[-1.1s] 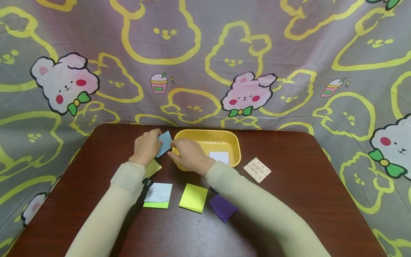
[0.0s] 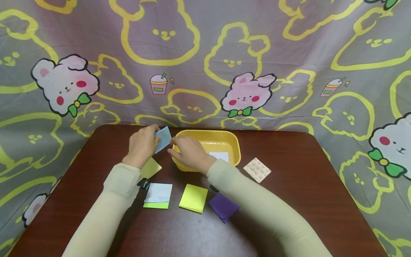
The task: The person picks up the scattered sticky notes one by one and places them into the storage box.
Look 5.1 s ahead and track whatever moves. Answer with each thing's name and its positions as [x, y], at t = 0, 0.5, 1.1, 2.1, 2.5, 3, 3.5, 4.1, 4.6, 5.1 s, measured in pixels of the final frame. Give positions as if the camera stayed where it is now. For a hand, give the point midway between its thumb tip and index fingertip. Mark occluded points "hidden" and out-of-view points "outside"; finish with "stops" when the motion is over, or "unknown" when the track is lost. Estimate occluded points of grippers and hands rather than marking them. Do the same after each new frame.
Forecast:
light blue sticky note pad: [162, 139] [164, 138] [167, 140] [175, 140] [179, 141] [184, 142] [187, 145] [189, 150] [191, 154] [192, 155]
left hand: [159, 134] [160, 133] [165, 135] [174, 136] [177, 137] [181, 138] [185, 140] [188, 146] [190, 150] [191, 152]
right hand: [169, 148] [171, 148] [173, 150] [182, 149] [185, 147] [191, 148] [193, 149] [195, 152] stops

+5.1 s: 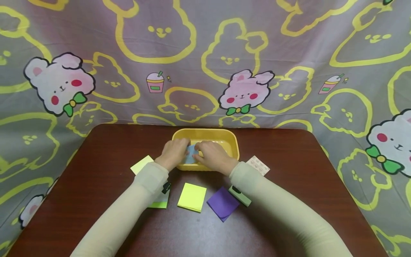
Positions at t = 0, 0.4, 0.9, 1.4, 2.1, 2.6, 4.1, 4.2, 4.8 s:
right hand: [194, 153] [194, 153] [196, 154] [196, 154] [197, 153] [198, 152] [200, 152] [201, 152] [206, 153]

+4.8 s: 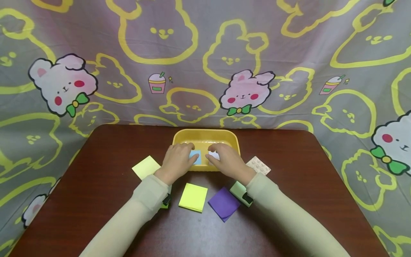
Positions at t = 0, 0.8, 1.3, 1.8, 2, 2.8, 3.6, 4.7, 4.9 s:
left hand: [196, 153] [200, 156] [203, 157] [208, 156] [209, 156] [213, 159] [218, 161] [228, 168] [229, 169]
right hand: [207, 153] [214, 155] [217, 155] [224, 155] [226, 155] [230, 158] [238, 157] [251, 161] [253, 161]

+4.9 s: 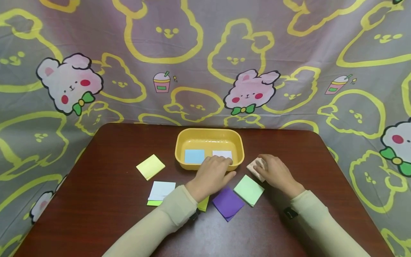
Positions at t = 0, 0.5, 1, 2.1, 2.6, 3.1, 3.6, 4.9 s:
beige patterned sticky note pad: [256, 169] [257, 168] [256, 167] [258, 167] [259, 168] [259, 166] [260, 165] [260, 161]
left hand: [233, 169] [236, 171] [241, 176] [242, 178] [243, 178] [245, 177] [246, 175] [249, 168]
right hand: [257, 162] [260, 164] [261, 174] [261, 167] [263, 162] [263, 158] [264, 157] [264, 153]

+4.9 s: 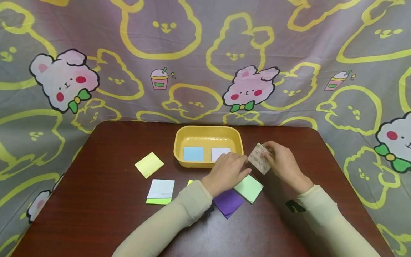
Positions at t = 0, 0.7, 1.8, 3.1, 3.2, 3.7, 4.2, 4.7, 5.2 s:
beige patterned sticky note pad: [260, 158] [260, 156] [254, 152] [248, 149] [247, 149] [242, 147] [238, 145] [235, 145] [232, 144]
left hand: [248, 166] [248, 160] [242, 153] [233, 149] [232, 149] [229, 148] [226, 147] [223, 148] [222, 147]
right hand: [263, 150] [263, 147] [258, 143] [250, 140] [249, 139] [244, 138] [240, 137] [237, 136] [233, 134]

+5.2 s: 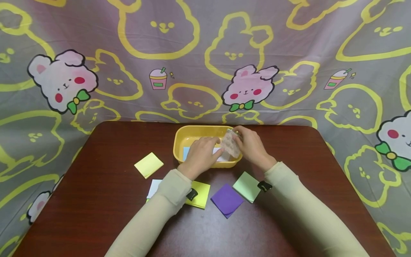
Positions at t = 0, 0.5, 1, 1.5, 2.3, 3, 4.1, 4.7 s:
beige patterned sticky note pad: [231, 144] [228, 144] [225, 144] [223, 145] [219, 147] [216, 147] stops
left hand: [221, 147] [219, 146] [218, 146] [216, 146] [212, 146] stops
right hand: [232, 134] [229, 133] [226, 135] [224, 137] [219, 137] [216, 139] stops

